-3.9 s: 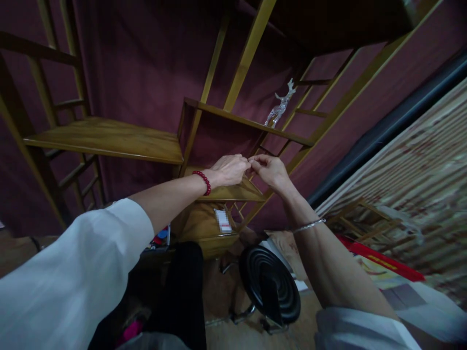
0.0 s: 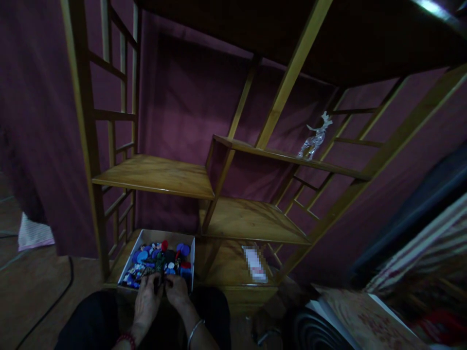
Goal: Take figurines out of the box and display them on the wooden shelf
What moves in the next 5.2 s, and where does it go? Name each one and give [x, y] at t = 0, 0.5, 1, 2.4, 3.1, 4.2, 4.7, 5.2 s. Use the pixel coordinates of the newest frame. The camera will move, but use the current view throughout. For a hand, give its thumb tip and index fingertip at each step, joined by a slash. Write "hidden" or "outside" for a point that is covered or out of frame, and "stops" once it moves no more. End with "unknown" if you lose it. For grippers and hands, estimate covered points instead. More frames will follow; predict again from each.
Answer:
left hand: [158, 283]/[159, 276] [152, 289]/[158, 275] [151, 292]/[158, 274] [154, 288]/[153, 269] [160, 286]/[165, 272] [170, 284]/[169, 273] [171, 285]/[169, 271] [170, 282]/[168, 266]
right hand: [168, 283]/[160, 281] [164, 281]/[159, 278] [159, 280]/[159, 278] [167, 276]/[172, 267] [172, 274]/[177, 267] [174, 263]/[173, 253] [170, 263]/[163, 253] [172, 262]/[171, 251]

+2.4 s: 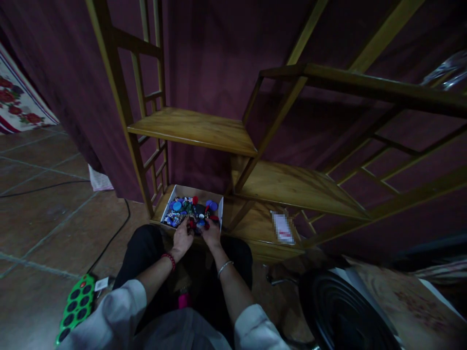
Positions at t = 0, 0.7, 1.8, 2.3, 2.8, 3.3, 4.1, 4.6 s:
left hand: [190, 231]/[189, 217] [195, 230]/[198, 221] [203, 230]/[201, 222] [203, 231]/[202, 221] [203, 229]/[201, 217] [199, 229]/[197, 216] [196, 228]/[196, 226] [194, 229]/[198, 224]
right hand: [200, 224]/[203, 218] [204, 224]/[208, 219] [206, 215]/[205, 208] [202, 215]/[196, 206] [204, 214]/[203, 206] [202, 222]/[203, 214] [206, 218]/[208, 208] [202, 227]/[204, 214]

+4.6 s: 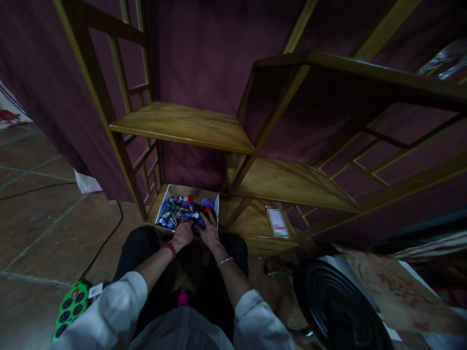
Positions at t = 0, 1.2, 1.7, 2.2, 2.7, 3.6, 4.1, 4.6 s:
green leafy figurine with metallic base: [182, 208] [182, 208] [182, 208] [182, 208] [182, 208] [178, 209] [188, 207] [195, 204]
left hand: [190, 229]/[194, 224] [188, 228]/[191, 221] [189, 228]/[196, 222] [191, 229]/[200, 223] [179, 224]/[183, 217] [178, 221]/[177, 217] [179, 222]/[182, 212] [179, 228]/[179, 219]
right hand: [198, 226]/[200, 213] [201, 221]/[199, 217] [197, 226]/[198, 213] [197, 226]/[198, 216] [202, 225]/[199, 216] [186, 211]/[187, 205] unknown

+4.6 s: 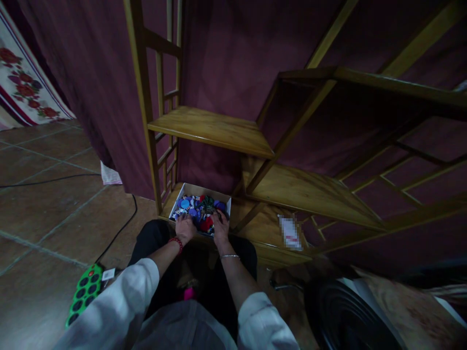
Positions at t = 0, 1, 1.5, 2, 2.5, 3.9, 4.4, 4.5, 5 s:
green leafy figurine with metallic base: [208, 204] [211, 207] [211, 208] [218, 212] [232, 224] [276, 226] [291, 223] [295, 221] [314, 215]
left hand: [191, 225]/[191, 217] [200, 223]/[204, 213] [206, 218]/[207, 212] [210, 222]/[213, 216] [223, 233]/[228, 228] [264, 239]/[267, 231] [278, 234]/[281, 224] [282, 233]/[284, 222] [300, 228]/[302, 218]
right hand: [215, 214]/[216, 209] [219, 216]/[220, 213] [220, 218]/[220, 214] [223, 226]/[224, 220] [236, 241]/[237, 233] [281, 250]/[280, 240] [298, 245]/[296, 235] [303, 245]/[300, 235] [327, 244]/[321, 231]

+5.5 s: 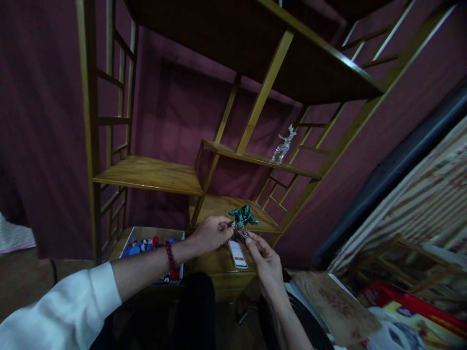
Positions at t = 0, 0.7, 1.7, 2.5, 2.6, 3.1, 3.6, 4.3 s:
green leafy figurine with metallic base: [242, 221] [259, 211] [277, 193] [291, 169] [291, 165] [288, 153] [285, 146] [281, 140]
left hand: [232, 230]/[235, 227] [249, 220]/[250, 217] [268, 199]/[268, 203] [280, 175]/[280, 178] [281, 171]/[281, 174] [282, 159]/[280, 159] [279, 152]/[275, 151] [271, 144]/[270, 144]
right hand: [247, 240]/[246, 232] [264, 230]/[261, 223] [281, 211]/[280, 204] [295, 185]/[293, 183] [297, 181]/[295, 179] [293, 166]/[291, 166] [288, 155]/[289, 158] [278, 150]/[281, 152]

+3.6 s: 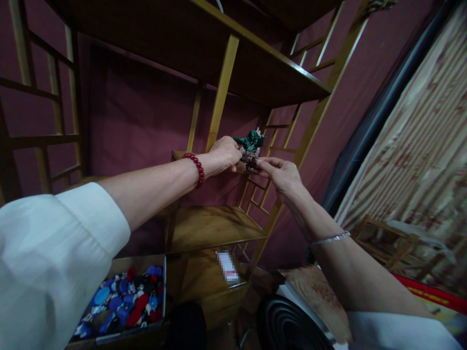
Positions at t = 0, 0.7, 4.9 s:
green leafy figurine with metallic base: [250, 150] [248, 144] [234, 146]
left hand: [245, 157]/[242, 156] [237, 149]/[237, 149] unknown
right hand: [254, 159]/[257, 162] [246, 154]/[249, 156] [233, 159]/[237, 157]

